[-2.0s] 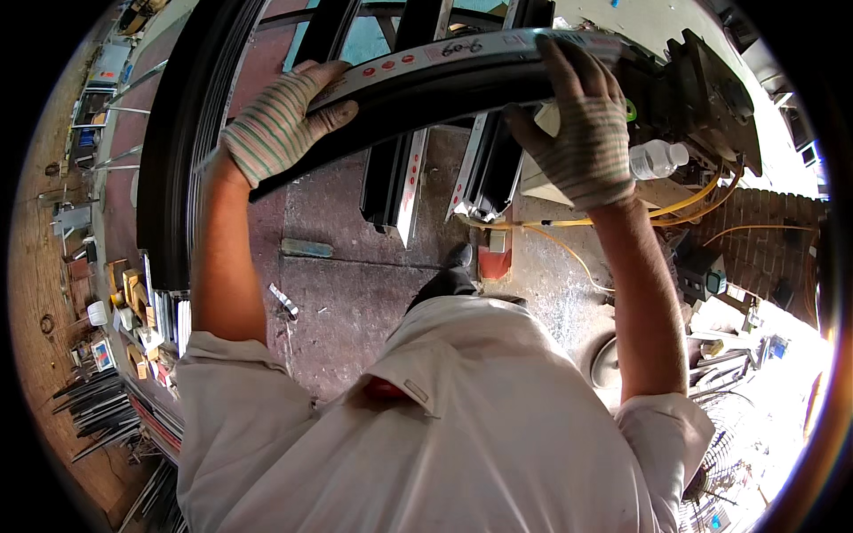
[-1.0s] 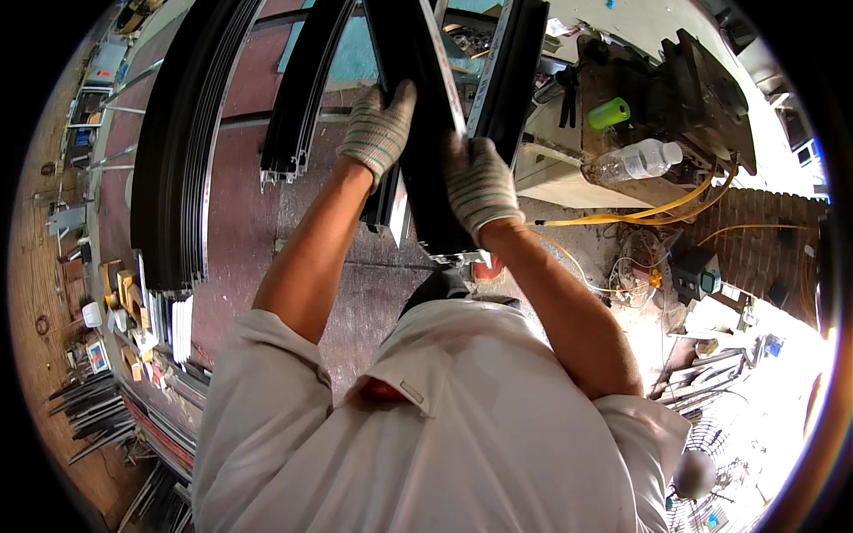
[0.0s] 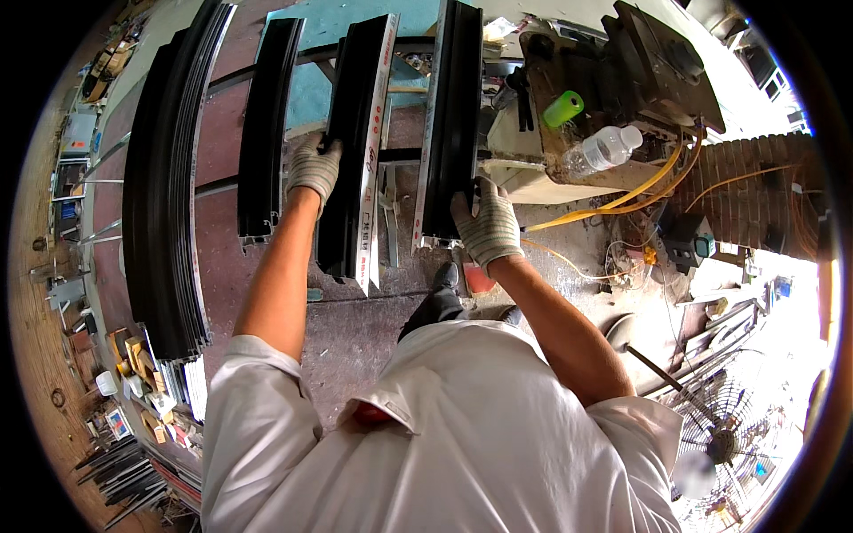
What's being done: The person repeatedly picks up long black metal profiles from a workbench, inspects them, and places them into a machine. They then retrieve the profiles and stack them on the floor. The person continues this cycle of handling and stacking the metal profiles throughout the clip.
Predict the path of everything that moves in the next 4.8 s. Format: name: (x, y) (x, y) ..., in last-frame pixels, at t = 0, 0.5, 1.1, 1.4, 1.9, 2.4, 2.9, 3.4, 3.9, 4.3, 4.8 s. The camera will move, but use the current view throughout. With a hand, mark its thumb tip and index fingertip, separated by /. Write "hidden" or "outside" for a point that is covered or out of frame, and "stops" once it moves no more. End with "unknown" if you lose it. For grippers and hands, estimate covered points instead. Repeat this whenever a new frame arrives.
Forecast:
black metal profile with white label strip: (450, 127) (451, 123) (464, 126) (468, 131) (504, 161) (568, 210) (629, 306) (662, 342) (685, 314) (682, 297) (685, 284)
left hand: (336, 139)/(325, 136) (336, 143)/(326, 143) (335, 142)/(321, 141) (360, 136)/(343, 122) (465, 177)/(450, 160) (534, 205)/(505, 177) (574, 228)/(554, 214) (640, 294)/(624, 286) (663, 239)/(649, 238) (658, 214)/(643, 211) (659, 192)/(634, 206)
right hand: (459, 198)/(481, 182) (459, 195)/(479, 174) (477, 195)/(488, 167) (474, 194)/(484, 172) (515, 214)/(522, 186) (579, 278)/(582, 242) (633, 356)/(637, 330) (636, 401)/(643, 383) (644, 381)/(654, 361) (648, 370)/(656, 351) (663, 359)/(666, 342)

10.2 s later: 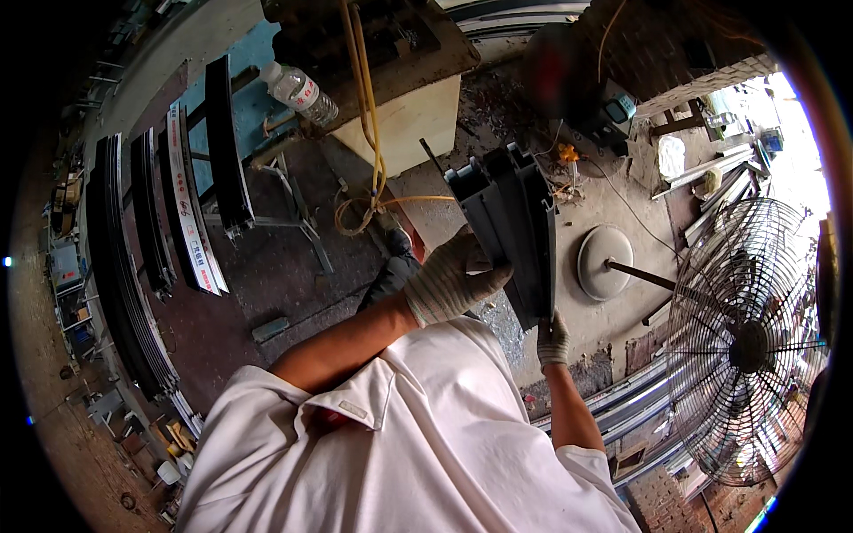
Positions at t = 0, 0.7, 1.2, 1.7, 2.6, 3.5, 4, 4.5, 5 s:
black metal profile with white label strip: (513, 233) (481, 247) (467, 236) (461, 236) (440, 244) (307, 231) (211, 219) (200, 155) (191, 156)
left hand: (512, 271)/(494, 272) (409, 216)/(422, 211) (337, 217)/(359, 205) (334, 236)/(351, 227) (350, 245)/(375, 236) (316, 268)/(338, 283) (225, 243)/(227, 237) (198, 212)/(205, 207) (170, 198)/(172, 202)
right hand: (544, 321)/(547, 304) (606, 323)/(601, 308) (617, 333)/(582, 275) (508, 291)/(514, 274) (586, 275)/(566, 241) (624, 237)/(595, 184) (405, 47)/(378, 30) (256, 152)/(268, 151) (338, 200)/(340, 181)

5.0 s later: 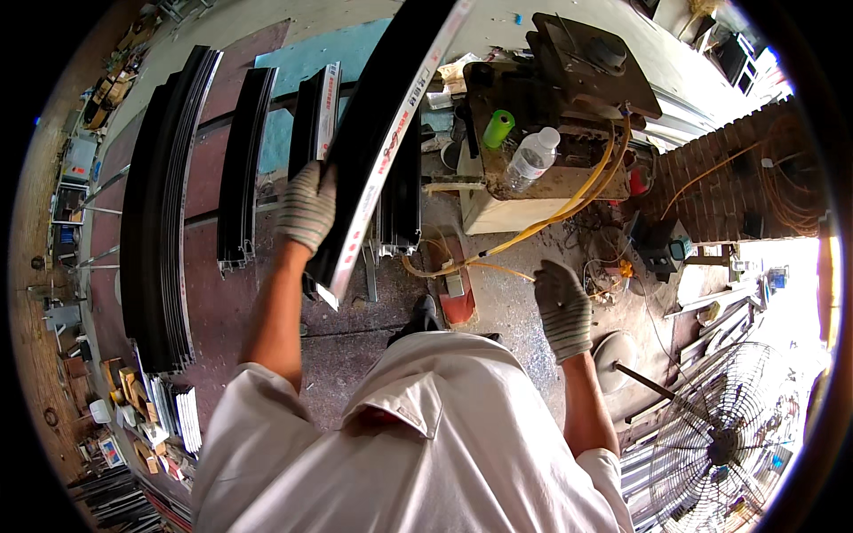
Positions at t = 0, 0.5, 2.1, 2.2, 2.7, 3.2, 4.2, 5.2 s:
black metal profile with white label strip: (315, 120) (315, 120) (308, 181) (308, 181) (301, 200) (309, 191) (486, 293) (553, 327)
black metal profile with white label strip: (380, 140) (408, 229) (379, 144) (379, 145) (396, 182) stops
left hand: (329, 170)/(322, 174) (342, 222)/(333, 206) (301, 219)/(295, 215) (298, 219)/(290, 216) (290, 217)/(282, 219) (274, 243)/(267, 237) (468, 345)/(458, 335) (552, 363)/(546, 342)
right hand: (541, 280)/(544, 263) (547, 255)/(568, 200) (413, 191)/(428, 188) (412, 196)/(433, 190) (431, 227)/(445, 210) (450, 228)/(456, 190) (585, 326)/(591, 319) (592, 356)/(595, 346)

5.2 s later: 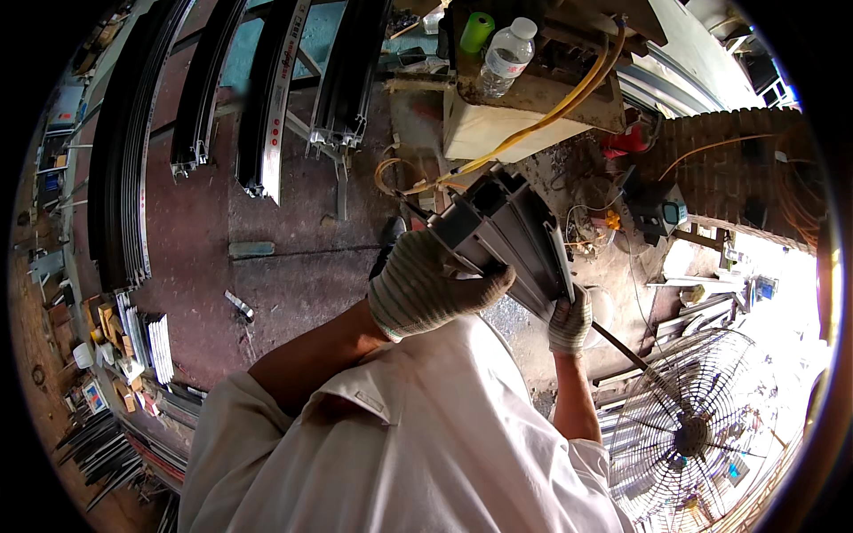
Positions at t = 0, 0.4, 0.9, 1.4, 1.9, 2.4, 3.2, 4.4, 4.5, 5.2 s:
black metal profile with white label strip: (513, 240) (513, 247) (454, 185) (398, 135) (354, 147) (346, 146) (348, 50) (355, 57) (353, 58) (354, 43)
black metal profile with white label strip: (271, 93) (271, 93) (271, 93) (271, 93) (271, 93) (271, 93) (271, 93) (277, 92) (274, 95) (425, 97)
left hand: (503, 278)/(499, 250) (508, 288)/(494, 249) (419, 171)/(422, 147) (389, 102)/(378, 103) (296, 67)/(307, 66) (297, 92)/(301, 72) (333, 83)/(332, 81) (261, 130)/(261, 135) (258, 130)/(263, 136) (277, 187)/(275, 184)
right hand: (563, 295)/(568, 285) (558, 288)/(563, 279) (546, 276)/(549, 269) (462, 179)/(458, 165) (363, 126)/(372, 104) (353, 125)/(367, 104) (354, 110)/(375, 75) (370, 86)/(388, 75) (370, 90)/(390, 81) (507, 189)/(534, 134)

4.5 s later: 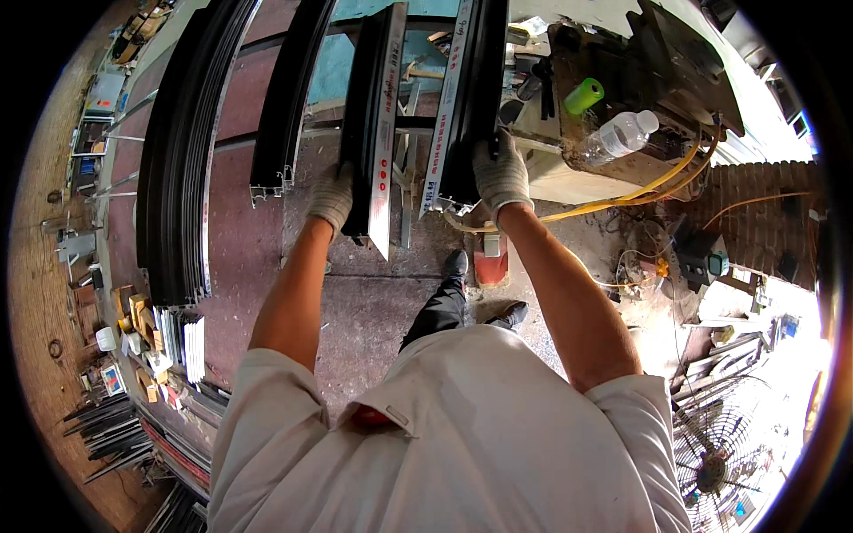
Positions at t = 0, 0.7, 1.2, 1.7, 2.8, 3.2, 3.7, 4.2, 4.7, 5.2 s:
black metal profile with white label strip: (372, 127) (581, 194) (630, 372) (659, 350) (681, 301) (661, 320) (657, 337) (652, 338) (652, 335) (667, 308)
left hand: (351, 162)/(352, 166) (416, 252)/(409, 246) (572, 327)/(575, 309) (664, 296)/(670, 274) (686, 263)/(667, 258) (676, 346)/(671, 333) (667, 371)/(669, 360) (666, 374)/(669, 352) (666, 368)/(667, 337) (680, 305)/(671, 296)
right hand: (483, 143)/(499, 133) (636, 291)/(671, 258) (658, 370)/(665, 352) (637, 397)/(634, 397) (635, 380)/(633, 370) (616, 395)/(613, 386) (613, 400)/(612, 390) (608, 401)/(605, 393) (610, 399)/(607, 390) (625, 392)/(622, 386)

